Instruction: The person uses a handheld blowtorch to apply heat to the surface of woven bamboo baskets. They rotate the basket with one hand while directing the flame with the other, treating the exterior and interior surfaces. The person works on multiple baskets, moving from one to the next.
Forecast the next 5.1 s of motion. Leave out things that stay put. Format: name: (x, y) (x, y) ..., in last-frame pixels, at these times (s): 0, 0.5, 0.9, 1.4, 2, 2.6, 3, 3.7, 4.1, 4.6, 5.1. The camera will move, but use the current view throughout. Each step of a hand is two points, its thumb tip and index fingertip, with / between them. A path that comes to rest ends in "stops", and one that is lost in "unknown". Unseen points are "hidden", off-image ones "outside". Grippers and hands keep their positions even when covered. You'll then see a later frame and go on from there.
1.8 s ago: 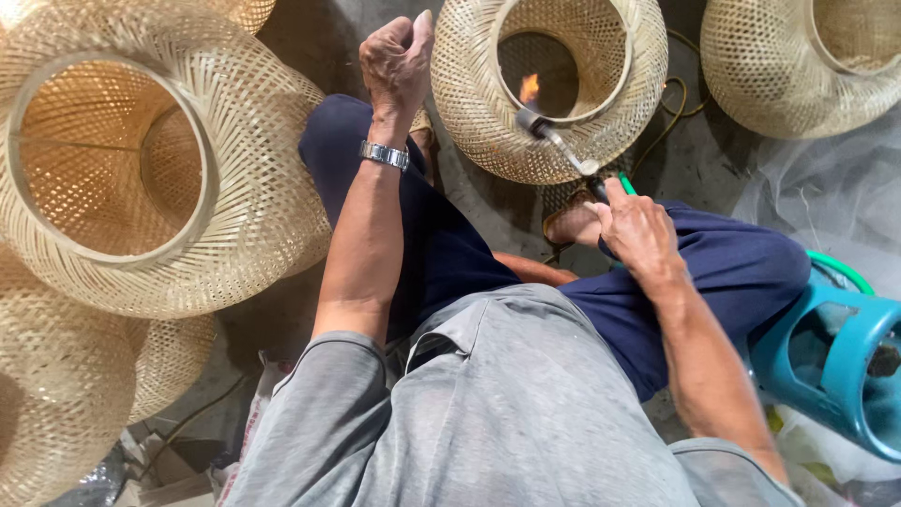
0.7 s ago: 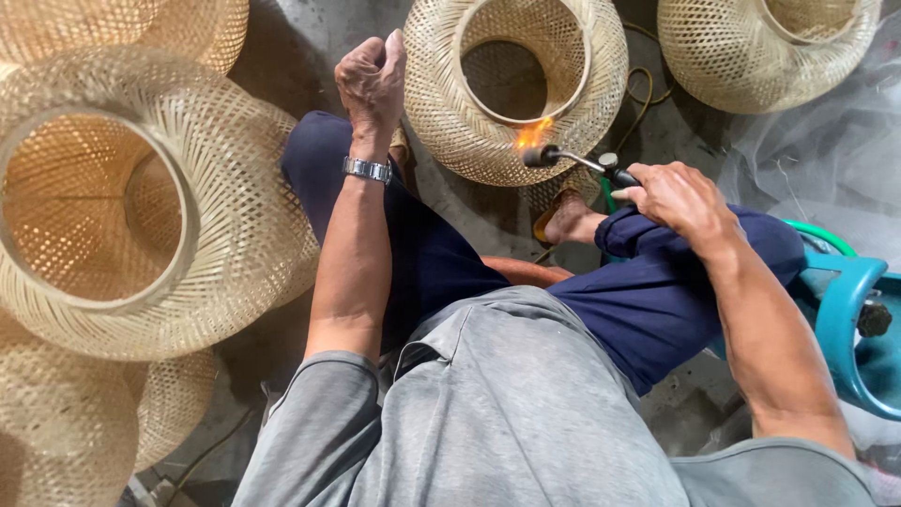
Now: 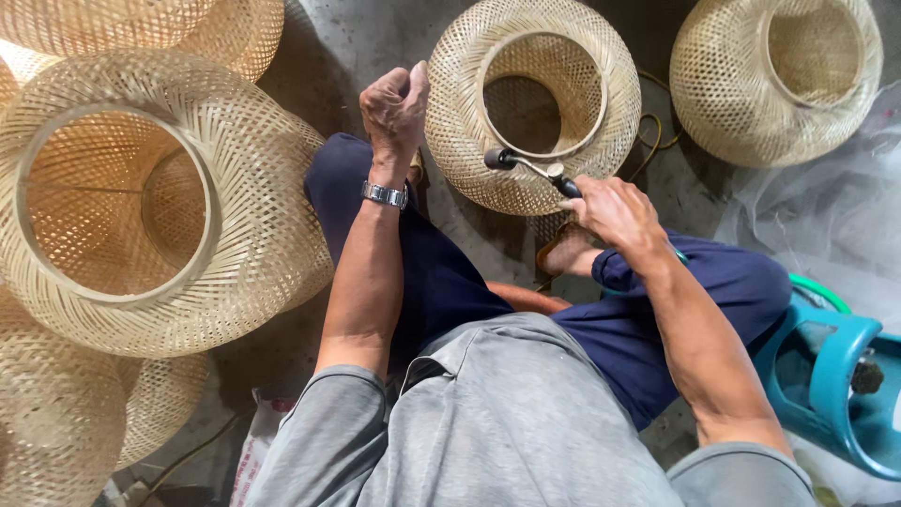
gas blowtorch with green hose: (538, 169) (527, 66) (506, 31) outside (614, 38) (675, 104) (689, 120) (702, 135) (678, 118) (678, 135) (663, 133)
round woven bamboo basket: (532, 106) (532, 106) (532, 106) (532, 106) (532, 106) (532, 106) (530, 129) (518, 129) (516, 98) (526, 83) (526, 83)
left hand: (420, 63)/(403, 103) (422, 52)/(405, 93) (423, 42)/(406, 81) (415, 41)/(400, 84) (431, 52)/(410, 90) (475, 89)/(460, 97) (506, 214)/(525, 162) (493, 202)/(496, 177) (515, 182)/(511, 157) (528, 145)/(531, 91) (450, 134)/(437, 90)
right hand: (568, 198)/(580, 191) (548, 98)/(561, 102) (526, 59)/(542, 62) (572, 25)/(588, 34) (638, 61)/(651, 81) (700, 135)/(711, 156) (704, 156)/(711, 175) (713, 174)/(711, 182) (688, 154)/(698, 163) (680, 163)/(690, 176) (676, 165)/(689, 171)

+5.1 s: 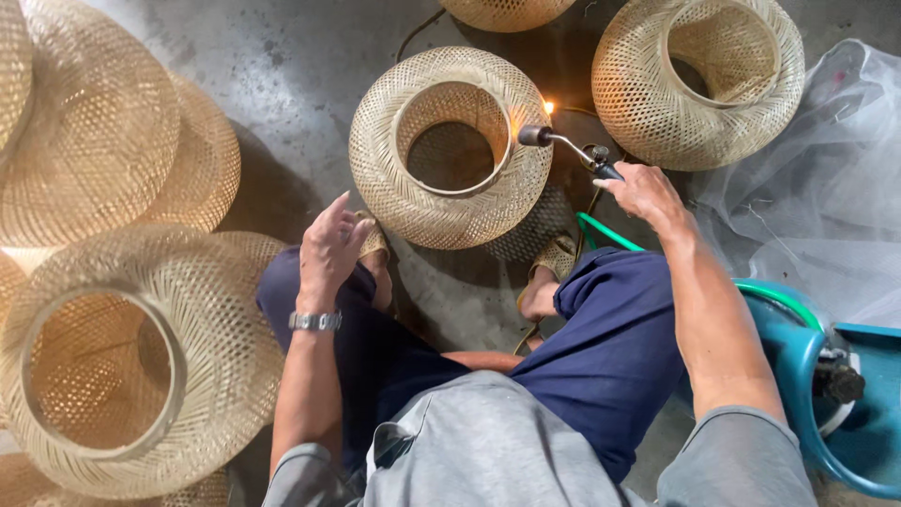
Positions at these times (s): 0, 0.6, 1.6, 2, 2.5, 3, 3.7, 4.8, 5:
gas blowtorch with green hose: (580, 152) (576, 177) (467, 236) (461, 222) (416, 199) (395, 154) (556, 125) (393, 77) (387, 147)
left hand: (369, 226)/(345, 194) (374, 219)/(356, 196) (364, 221)/(345, 200) (357, 219)/(338, 199) (327, 198)/(326, 199) (324, 173)/(305, 157) (324, 166)/(307, 154) stops
right hand: (601, 179)/(619, 179) (606, 206)/(619, 195) (508, 259)/(521, 245) (494, 247)/(507, 234) (450, 222)/(463, 209) (426, 176)/(437, 170) (583, 160)/(595, 172) (419, 96)/(429, 90) (418, 161)/(431, 151)

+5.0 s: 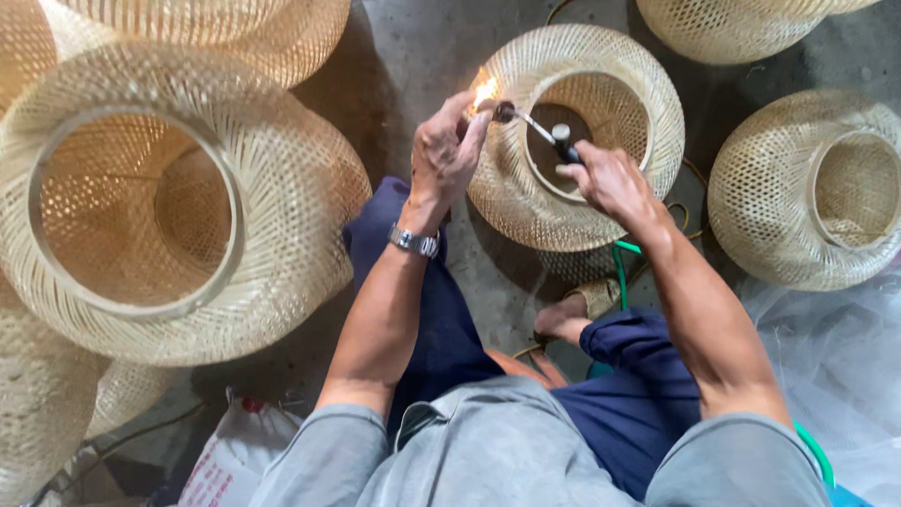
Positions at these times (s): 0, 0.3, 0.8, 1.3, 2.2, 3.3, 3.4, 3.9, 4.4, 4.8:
gas blowtorch with green hose: (542, 131) (610, 247) (674, 245) (705, 152) (660, 167) (583, 132) (597, 134) (583, 164) (546, 148) (560, 136)
left hand: (485, 117)/(474, 96) (486, 120)/(478, 100) (494, 134)/(486, 116) (502, 133)/(489, 113) (504, 132)/(492, 110) (535, 99)/(531, 71) (536, 102)/(533, 72) (536, 107)/(531, 80) (536, 108)/(531, 81) (525, 104)/(520, 77)
right hand: (567, 166)/(582, 161) (641, 278)/(648, 264) (686, 285)/(702, 287) (707, 189)/(722, 203) (681, 188)/(698, 189) (578, 143)/(571, 152) (584, 140)/(572, 150) (581, 194)/(564, 191) (552, 157)/(549, 165) (558, 156)/(560, 169)

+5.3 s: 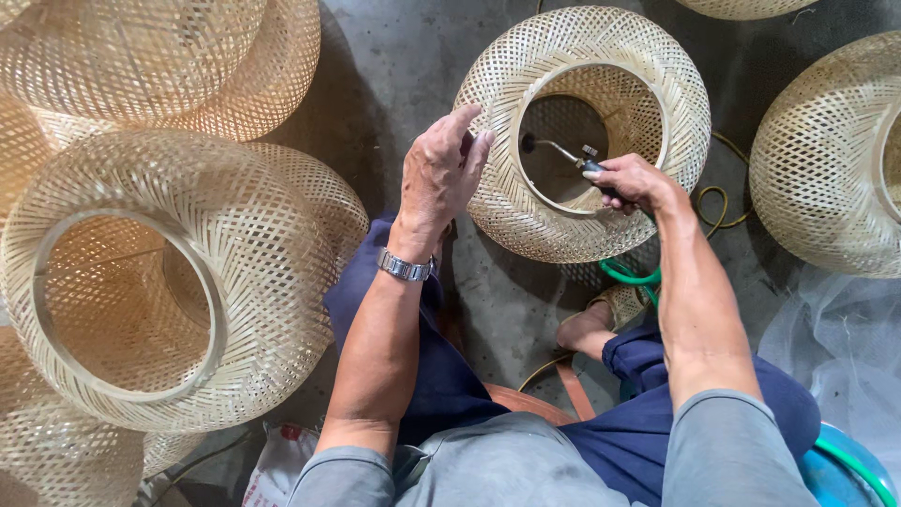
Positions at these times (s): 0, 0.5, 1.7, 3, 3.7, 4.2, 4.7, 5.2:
gas blowtorch with green hose: (572, 156) (563, 148) (584, 169) (716, 238) (570, 171) (602, 180) (605, 193) (603, 167)
round woven bamboo basket: (581, 134) (581, 134) (581, 134) (575, 169) (589, 168) stops
left hand: (490, 134)/(477, 104) (491, 139)/(479, 108) (506, 156)/(498, 126) (595, 257)/(589, 234) (508, 178)/(503, 127) (500, 154)/(492, 100) stops
right hand: (590, 175)/(592, 186) (581, 166)/(576, 172) (591, 209)/(584, 212) (700, 293)/(690, 288) (574, 188)/(572, 198) (621, 211)/(610, 208) (626, 230)/(615, 229) (598, 187)/(592, 193)

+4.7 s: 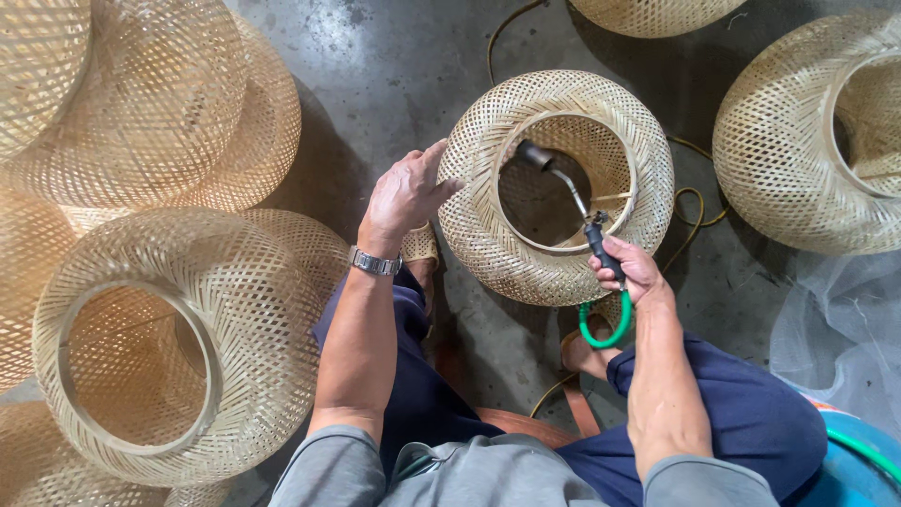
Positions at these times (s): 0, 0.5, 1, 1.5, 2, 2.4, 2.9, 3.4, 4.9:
gas blowtorch with green hose: (580, 206) (578, 180) (581, 189) (722, 202) (618, 238) (561, 174) (583, 209) (591, 199) (603, 224)
round woven bamboo basket: (555, 187) (555, 187) (555, 187) (555, 195) (564, 197) (566, 191) (566, 191) (566, 191) (559, 205)
left hand: (459, 185)/(441, 140) (458, 186)/(441, 141) (480, 209)/(468, 160) (535, 261)/(532, 236) (566, 268)/(566, 252) (528, 292)/(531, 252) (476, 190)/(458, 156) (481, 187)/(464, 153) (533, 256)/(529, 256)
right hand: (607, 239)/(597, 238) (577, 199)/(572, 207) (584, 232)/(578, 232) (708, 285)/(697, 272) (634, 286)/(624, 284) (553, 203)/(558, 218) (602, 247)/(588, 242) (602, 236)/(594, 236) (600, 264)/(596, 268)

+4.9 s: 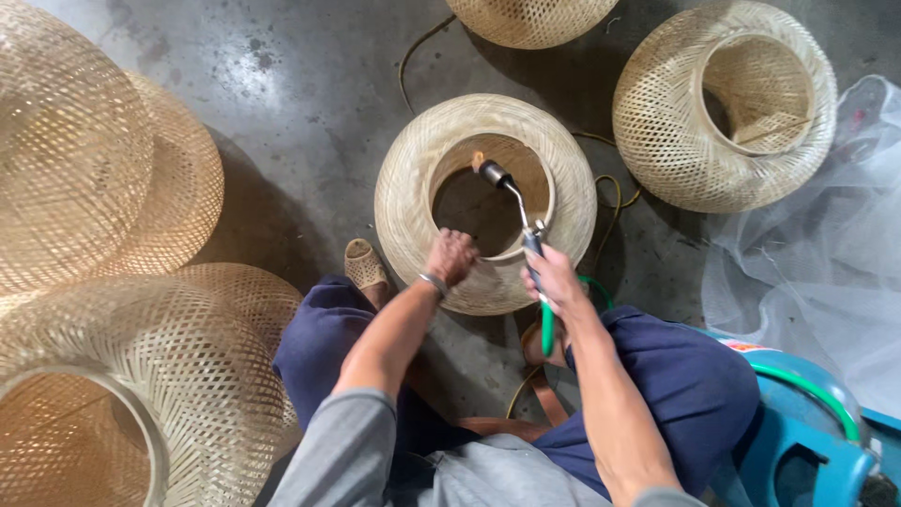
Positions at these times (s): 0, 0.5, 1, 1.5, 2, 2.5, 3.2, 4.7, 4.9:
gas blowtorch with green hose: (522, 214) (461, 186) (489, 208) (496, 205) (508, 228) (544, 168) (747, 200) (767, 235) (755, 306)
round woven bamboo basket: (484, 204) (477, 191) (477, 191) (477, 191) (477, 191) (477, 191) (483, 206) (485, 106) (452, 83)
left hand: (471, 257)/(467, 257) (462, 294)/(461, 264) (441, 269)/(430, 227) (440, 254)/(427, 213) (412, 238)/(392, 206) (416, 242)/(397, 210) (496, 247)/(493, 231) (401, 79)/(438, 61) (365, 56)/(406, 44)
right hand: (527, 251)/(526, 256) (465, 208)/(469, 219) (489, 227)/(492, 236) (512, 241)/(507, 245) (543, 252)/(538, 255) (545, 202)/(548, 216) (702, 252)/(694, 253) (755, 336)/(732, 348) (783, 413)/(757, 405)

